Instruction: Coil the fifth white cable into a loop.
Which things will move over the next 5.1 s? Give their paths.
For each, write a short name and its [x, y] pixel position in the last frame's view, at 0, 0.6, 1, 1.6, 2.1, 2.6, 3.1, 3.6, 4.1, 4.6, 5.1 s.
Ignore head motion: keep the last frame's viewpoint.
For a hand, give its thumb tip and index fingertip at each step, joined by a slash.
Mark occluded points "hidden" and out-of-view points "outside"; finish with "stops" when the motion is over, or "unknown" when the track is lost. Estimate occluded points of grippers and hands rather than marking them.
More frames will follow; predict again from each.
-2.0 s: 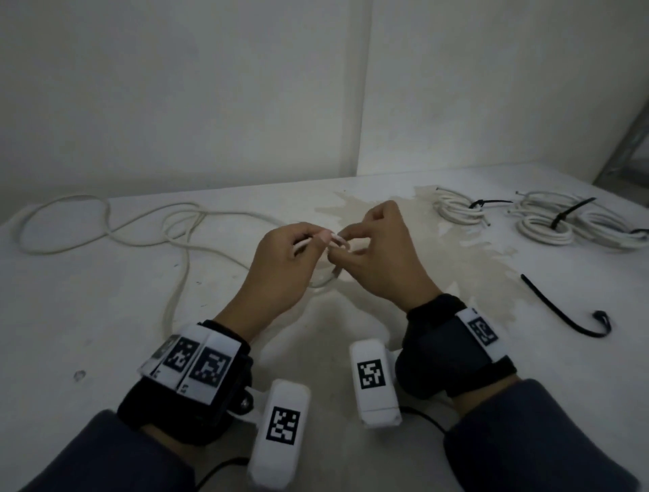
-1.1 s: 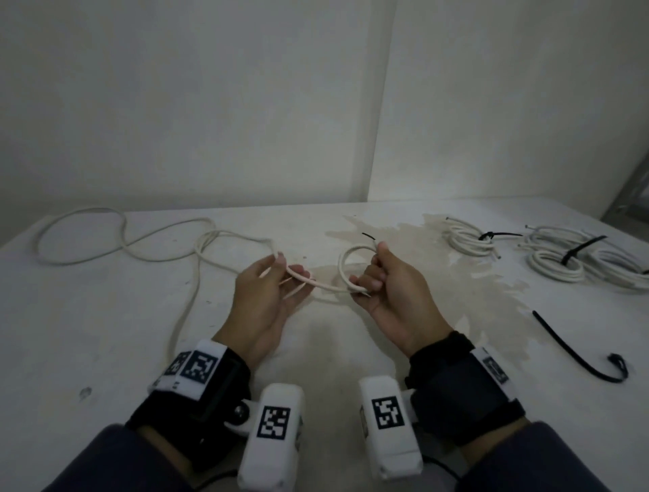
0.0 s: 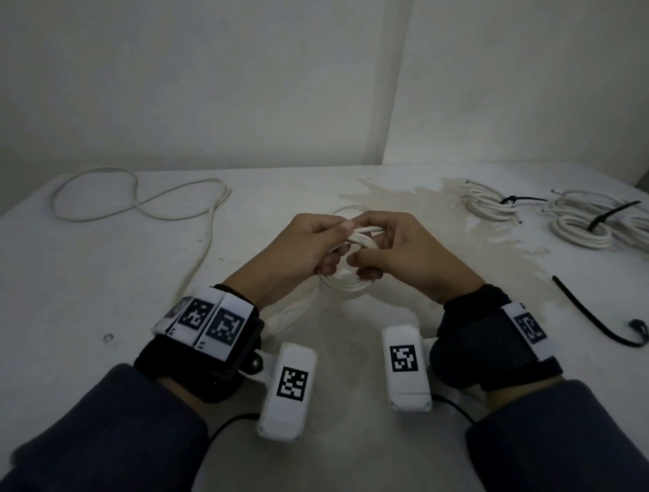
long white cable: [350, 252] [352, 210] [363, 207] [342, 238] [345, 232] [343, 241] [334, 247] [346, 252] [401, 229] [346, 237] [342, 265]
left hand: [349, 225]/[359, 247] [327, 176]/[351, 183] [342, 226]/[351, 270] [312, 204]/[322, 195] [299, 209]/[311, 199] [334, 198]/[348, 176] [341, 213]/[364, 203] [352, 234]/[371, 234] [369, 237]/[370, 273] [290, 226]/[299, 219] [336, 232]/[353, 239]
right hand: [349, 257]/[343, 235] [353, 205]/[341, 223] [399, 177]/[396, 207] [359, 207]/[365, 231] [372, 199]/[374, 226] [357, 204]/[363, 234] [344, 237]/[349, 218] [349, 217]/[354, 253] [420, 214]/[420, 212] [368, 211]/[367, 221] [343, 228]/[347, 236]

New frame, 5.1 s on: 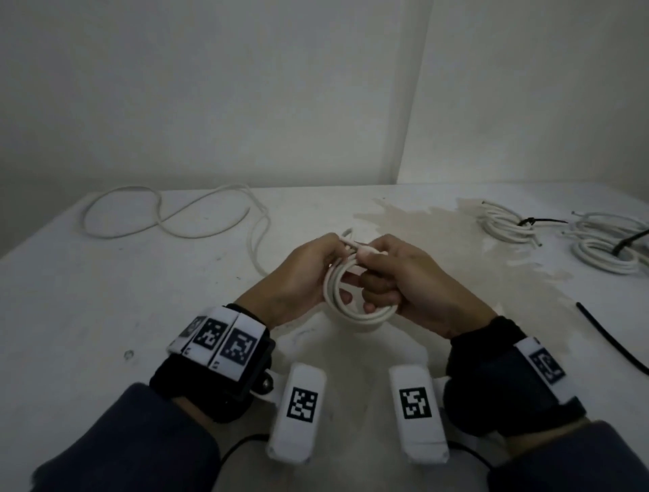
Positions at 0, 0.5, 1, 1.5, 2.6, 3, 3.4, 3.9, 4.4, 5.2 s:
long white cable: [357, 287] [363, 292] [350, 289] [357, 277] [349, 283] [341, 272] [341, 272] [360, 259] [369, 270] [370, 262]
left hand: [352, 255]/[369, 261] [363, 238]/[384, 276] [358, 234]/[359, 251] [351, 219]/[354, 223] [356, 232]/[344, 249] [332, 221]/[320, 237] [331, 223]/[322, 242] [342, 227]/[353, 230] [372, 246]/[358, 231] [347, 236]/[363, 222]
right hand: [359, 250]/[363, 259] [364, 281]/[356, 229] [358, 271]/[367, 247] [351, 266]/[352, 253] [374, 231]/[362, 246] [363, 229]/[331, 238] [344, 248]/[336, 271] [373, 228]/[362, 243] [378, 232]/[367, 228] [382, 225]/[374, 222]

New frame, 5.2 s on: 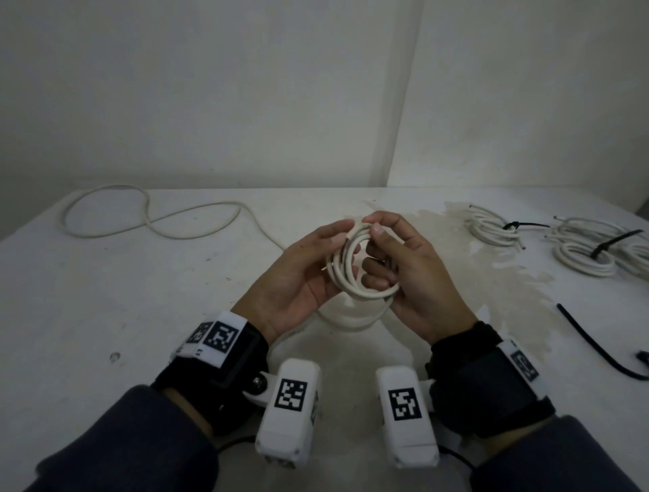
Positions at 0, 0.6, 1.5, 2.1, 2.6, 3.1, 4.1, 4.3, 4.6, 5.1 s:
long white cable: [361, 264] [359, 265] [359, 280] [364, 274] [421, 246] [370, 270] [358, 272] [356, 267] [340, 258] [335, 264]
left hand: [339, 238]/[354, 224] [347, 252]/[356, 235] [357, 245]/[369, 241] [366, 231]/[355, 216] [363, 271]/[362, 303] [325, 220]/[334, 230] [376, 227]/[361, 245] [371, 220]/[354, 231] [332, 193]/[324, 224] [327, 195]/[322, 221]
right hand: [373, 227]/[365, 225] [370, 232]/[363, 230] [365, 273]/[359, 271] [364, 234]/[378, 252] [460, 216]/[449, 238] [381, 226]/[383, 251] [356, 257]/[369, 251] [359, 256]/[378, 264] [341, 240]/[347, 241] [348, 223]/[332, 249]

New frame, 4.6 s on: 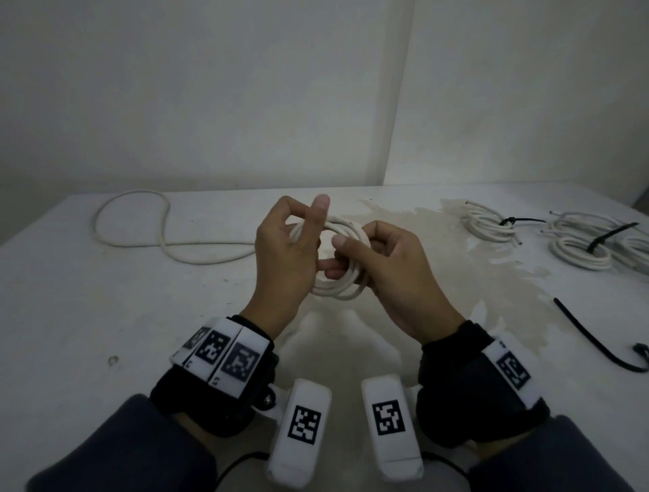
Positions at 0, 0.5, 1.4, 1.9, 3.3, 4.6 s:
long white cable: [335, 258] [330, 263] [367, 252] [352, 275] [349, 291] [356, 277]
left hand: [325, 192]/[319, 223] [321, 195]/[317, 220] [292, 212]/[297, 206] [335, 222]/[345, 227] [345, 241]/[359, 232] [332, 247]/[336, 228]
right hand: [335, 240]/[342, 240] [342, 223]/[326, 249] [399, 219]/[391, 239] [360, 225]/[365, 265] [354, 290]/[343, 232] [354, 223]/[351, 259]

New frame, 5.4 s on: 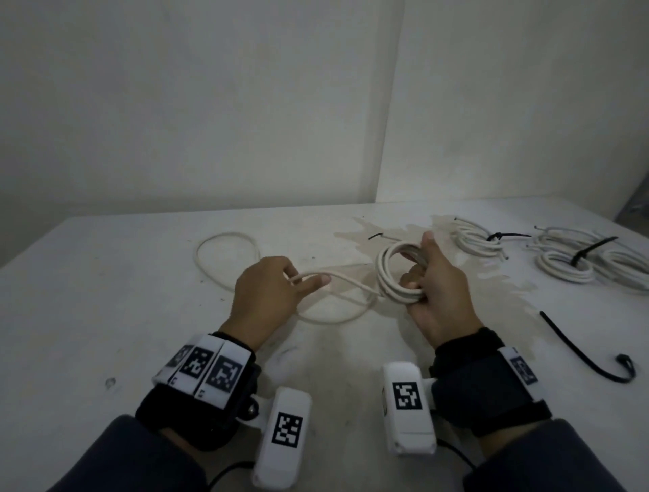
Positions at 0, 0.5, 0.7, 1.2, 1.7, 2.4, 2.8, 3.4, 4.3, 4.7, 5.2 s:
long white cable: [398, 273] [373, 291] [371, 287] [363, 282] [353, 293] [349, 303] [343, 301] [265, 217] [325, 227] [386, 235] [378, 236]
left hand: [330, 273]/[298, 285] [269, 220]/[239, 206] [308, 261]/[285, 258] [311, 286]/[309, 301] [342, 256]/[355, 237] [332, 266]/[336, 290] [367, 249]/[354, 274] [257, 152]/[248, 198] [297, 192]/[320, 213] [347, 258]/[348, 330] [363, 338]/[362, 341]
right hand: [426, 233]/[408, 248] [378, 243]/[365, 272] [386, 239]/[366, 260] [387, 239]/[371, 258] [364, 238]/[362, 267] [354, 246]/[353, 253] [356, 230]/[334, 226] [290, 181]/[275, 185] [350, 192]/[328, 188] [417, 216]/[403, 206] [410, 217]/[398, 205]

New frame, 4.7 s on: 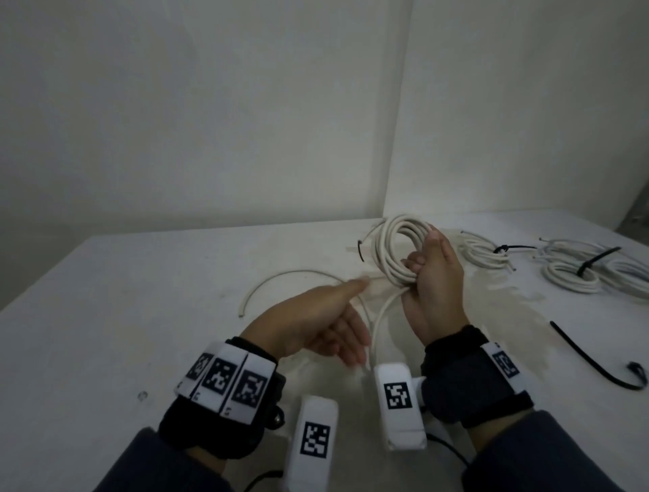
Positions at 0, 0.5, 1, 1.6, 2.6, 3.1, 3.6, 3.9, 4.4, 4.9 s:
long white cable: [401, 251] [394, 252] [365, 273] [352, 281] [323, 244] [326, 241] [350, 271] [342, 278] [348, 268] [370, 227]
left hand: [366, 273]/[370, 342] [382, 350]/[381, 352] [314, 245]/[314, 234] [332, 248]/[345, 246] [315, 199]/[333, 208] [306, 192]/[329, 197] [325, 240]/[350, 246] [334, 228]/[348, 260] [335, 223]/[350, 229] [369, 290]/[384, 342]
right hand: [430, 232]/[417, 223] [424, 233]/[412, 223] [393, 244]/[378, 239] [368, 247]/[347, 244] [323, 228]/[350, 220] [343, 205]/[316, 209] [358, 228]/[340, 241] [339, 230]/[320, 221] [350, 213]/[335, 233] [408, 182]/[389, 195]

